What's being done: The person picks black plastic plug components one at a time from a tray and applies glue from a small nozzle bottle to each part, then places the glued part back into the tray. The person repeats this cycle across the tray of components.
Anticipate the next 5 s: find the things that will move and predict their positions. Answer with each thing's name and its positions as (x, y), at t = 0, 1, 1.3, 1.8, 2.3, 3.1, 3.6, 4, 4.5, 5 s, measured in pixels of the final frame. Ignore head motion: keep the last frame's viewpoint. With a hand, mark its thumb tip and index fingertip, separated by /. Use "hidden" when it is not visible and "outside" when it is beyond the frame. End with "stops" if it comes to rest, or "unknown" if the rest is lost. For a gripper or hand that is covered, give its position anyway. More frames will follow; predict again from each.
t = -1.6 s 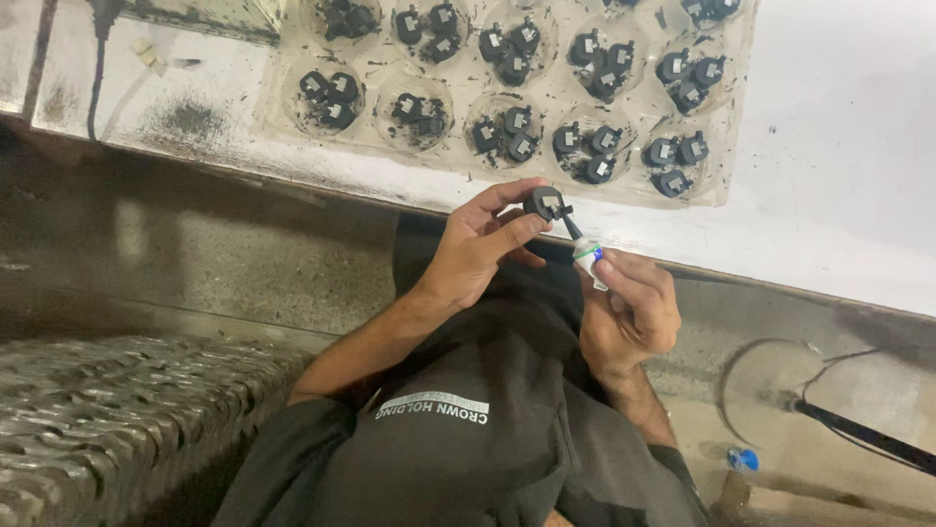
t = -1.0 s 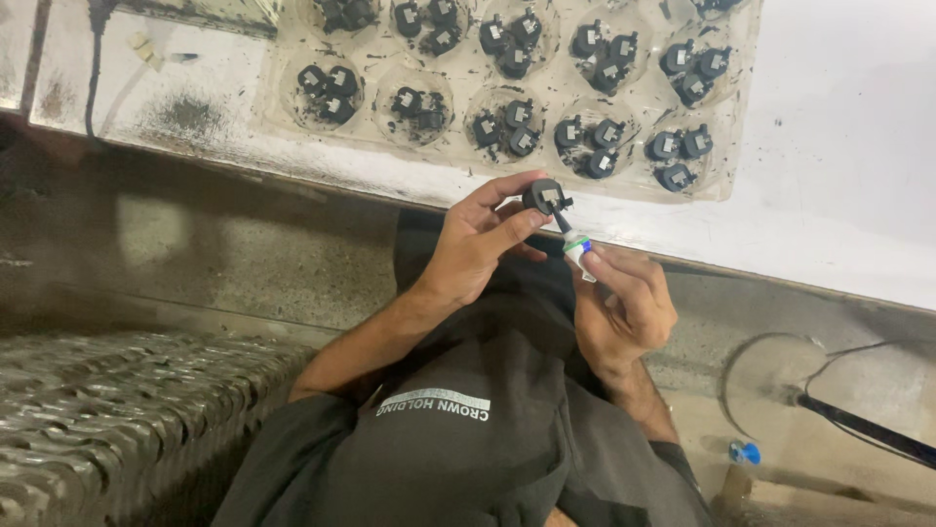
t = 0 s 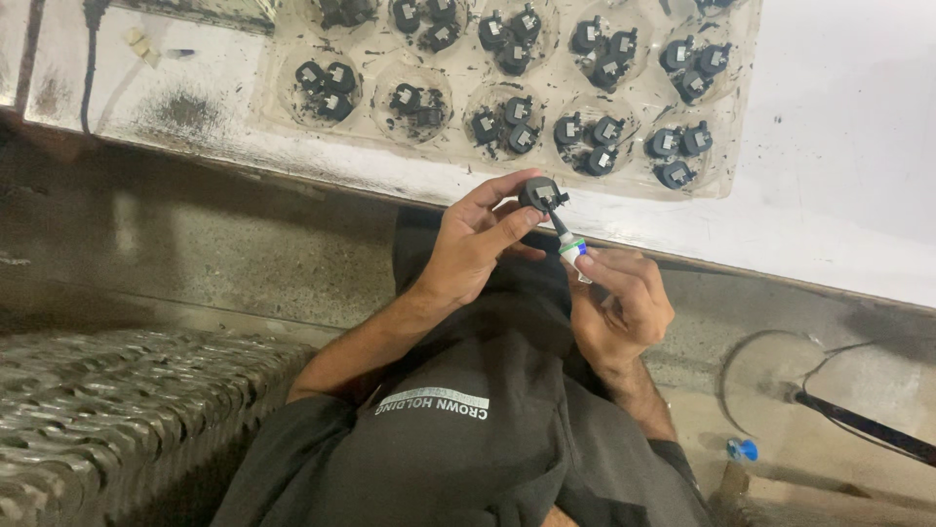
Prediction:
small glue bottle with black nozzle: (572, 249) (575, 244) (575, 242) (571, 247) (561, 255) (541, 252) (553, 269) (580, 282) (627, 293) (648, 282)
black plastic plug component: (540, 193) (540, 214) (539, 212) (539, 215) (531, 217) (400, 109) (409, 116) stops
black plastic plug component: (405, 98) (405, 98) (405, 98) (405, 98) (405, 98) hidden hidden hidden (379, 124) (473, 168)
left hand: (528, 217)/(535, 177) (526, 223)/(523, 215) (526, 220)/(524, 215) (525, 220)/(524, 216) (508, 214)/(510, 230) (403, 108)/(386, 88) (409, 124)/(399, 117) (404, 119)/(401, 109) (388, 136)/(383, 118) (484, 192)/(485, 149)
right hand: (568, 260)/(588, 260) (572, 253)/(589, 256) (569, 252)/(585, 255) (569, 255)/(584, 258) (562, 267)/(572, 267) (539, 263)/(557, 261) (551, 283)/(568, 280) (576, 296)/(597, 293) (627, 310)/(653, 301) (641, 296)/(670, 288)

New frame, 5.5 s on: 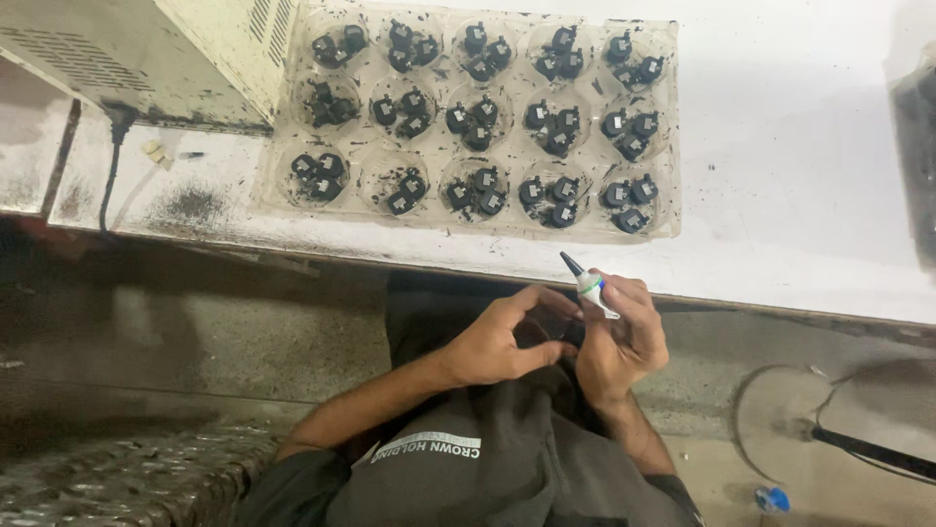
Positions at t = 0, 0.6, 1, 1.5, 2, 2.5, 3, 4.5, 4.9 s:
small glue bottle with black nozzle: (589, 284) (539, 268) (531, 263) (535, 264) (532, 266) (557, 256) (555, 258) (537, 258) (534, 259)
black plastic plug component: (567, 331) (497, 226) (497, 225) (503, 226) (500, 225) (494, 228) (502, 238) stops
left hand: (559, 355)/(569, 316) (485, 245)/(491, 214) (488, 246)/(493, 213) (492, 246)/(497, 214) (486, 244)/(495, 216) (481, 235)/(487, 226) (490, 248)/(493, 239) (494, 250)/(497, 241) (484, 241)/(495, 245)
right hand: (589, 298)/(606, 291) (536, 276)/(551, 268) (530, 270)/(543, 264) (536, 272)/(545, 268) (534, 274)/(543, 270) (554, 268)/(571, 258) (549, 266)/(563, 263) (534, 264)/(544, 259) (531, 267)/(540, 261)

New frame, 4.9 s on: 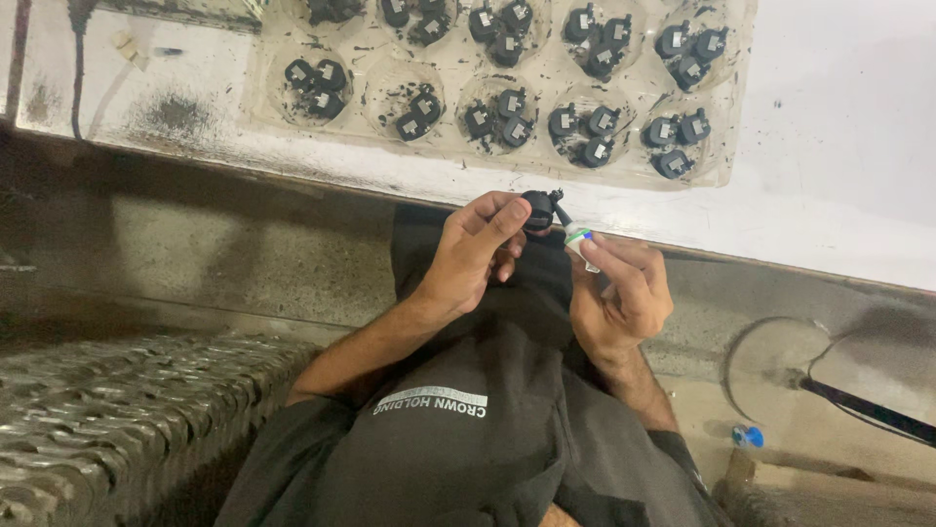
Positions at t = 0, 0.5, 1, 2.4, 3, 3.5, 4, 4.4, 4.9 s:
small glue bottle with black nozzle: (579, 239) (539, 226) (524, 234) (597, 220) (624, 214) (572, 231) (562, 221) (565, 232) (564, 233)
black plastic plug component: (538, 208) (370, 99) hidden hidden (379, 90) stops
black plastic plug component: (409, 126) (409, 126) (409, 126) (417, 117) (595, 265) (535, 171) stops
left hand: (516, 208)/(528, 211) (381, 110)/(363, 89) (356, 105)/(339, 94) (403, 129)/(391, 123) (577, 281)/(584, 247) (512, 195)/(521, 146) (512, 196)/(520, 151) (516, 203)/(524, 158) (514, 201)/(524, 158)
right hand: (573, 247)/(589, 243) (543, 238)/(550, 227) (522, 242)/(532, 241) (601, 235)/(613, 226) (619, 227)/(640, 224) (567, 239)/(584, 245) (564, 233)/(572, 230) (565, 239)/(576, 239) (565, 244)/(576, 244)

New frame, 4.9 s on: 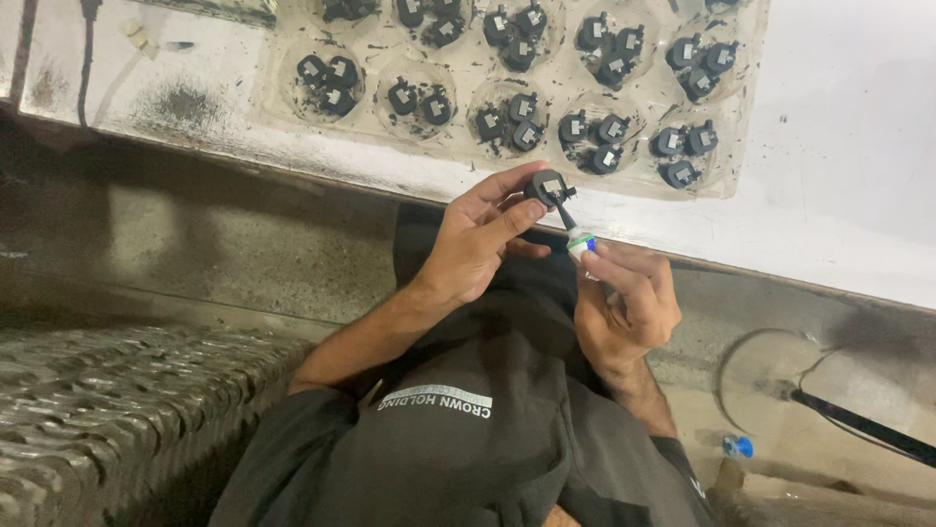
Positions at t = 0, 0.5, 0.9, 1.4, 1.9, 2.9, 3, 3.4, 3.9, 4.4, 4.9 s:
small glue bottle with black nozzle: (581, 243) (583, 238) (630, 241) (613, 240) (596, 237) (591, 232) (591, 233) (589, 232) (586, 234) (573, 233) (586, 234)
black plastic plug component: (548, 186) (549, 196) (546, 197) (549, 203) (553, 209) (550, 207) (550, 208) (548, 206) (545, 206) (513, 196) (396, 112)
left hand: (532, 210)/(542, 168) (531, 207)/(544, 180) (530, 202)/(536, 187) (535, 211)/(535, 197) (540, 220)/(540, 202) (538, 221)/(539, 203) (538, 221)/(539, 204) (537, 219)/(538, 202) (532, 215)/(536, 200) (496, 197)/(499, 199) (396, 128)/(396, 101)
right hand: (581, 254)/(593, 255) (584, 249)/(594, 250) (623, 253)/(642, 249) (606, 243)/(629, 244) (597, 252)/(609, 241) (594, 245)/(603, 238) (594, 244)/(603, 239) (590, 239)/(602, 239) (586, 241)/(598, 238) (577, 247)/(587, 238) (585, 244)/(598, 235)

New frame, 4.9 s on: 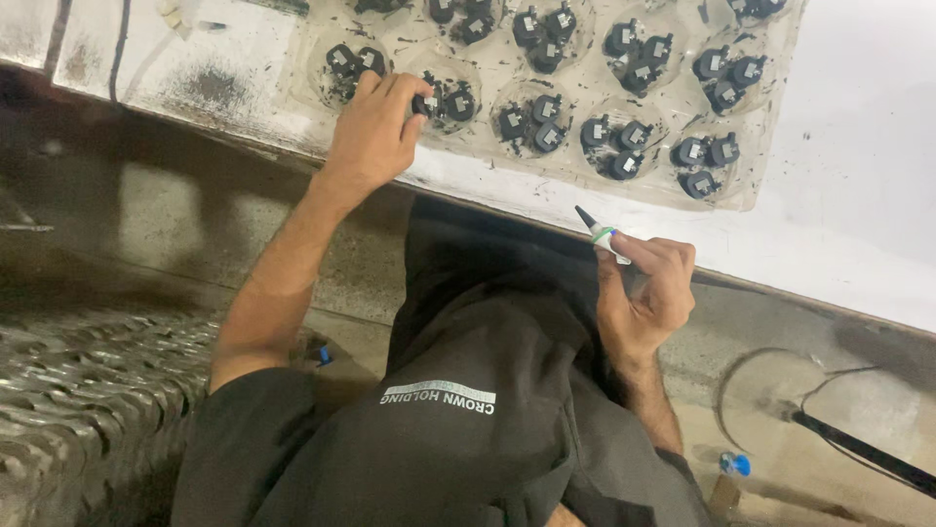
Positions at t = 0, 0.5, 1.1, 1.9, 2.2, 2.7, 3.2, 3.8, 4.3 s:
small glue bottle with black nozzle: (604, 237) (624, 237) (664, 240) (751, 240) (723, 239) (634, 269) (616, 252) (614, 254) (610, 256)
black plastic plug component: (424, 105) (439, 120) stops
black plastic plug component: hidden hidden outside outside (485, 71) (579, 197) stops
left hand: (422, 122)/(424, 95) (418, 101)/(430, 88) outside outside (490, 91)/(480, 50) (561, 219)/(573, 175) (568, 220)/(581, 176) stops
right hand: (601, 247)/(616, 238) (621, 248)/(640, 241) (658, 251)/(682, 245) (746, 253)/(771, 240) (712, 247)/(741, 235) (625, 276)/(648, 278) (608, 260)/(626, 258) (607, 260)/(624, 263) (603, 264)/(619, 267)

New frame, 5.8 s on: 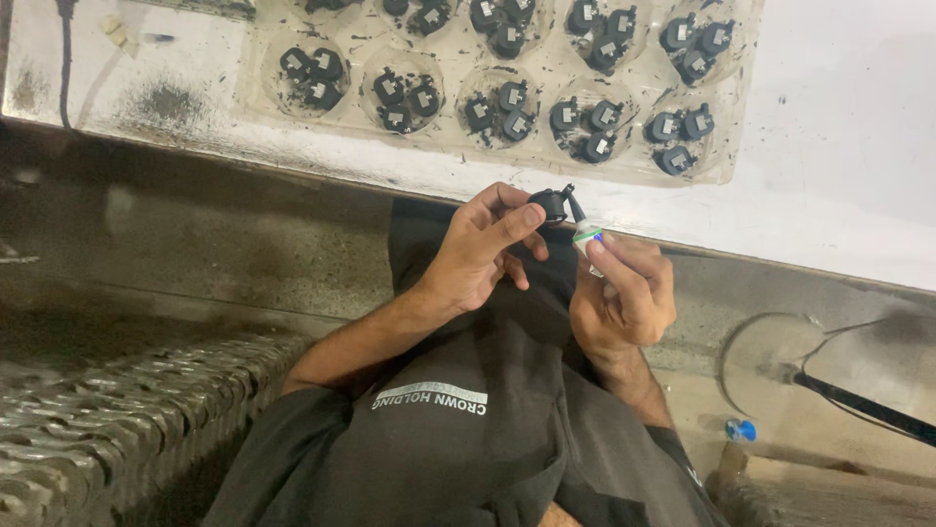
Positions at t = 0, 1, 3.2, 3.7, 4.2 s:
small glue bottle with black nozzle: (588, 236) (583, 236) (586, 192) (604, 215) (621, 232)
right hand: (586, 246)/(595, 245) (578, 244)/(591, 245) (589, 211)/(597, 197) (604, 232)/(616, 221) (620, 247)/(637, 239)

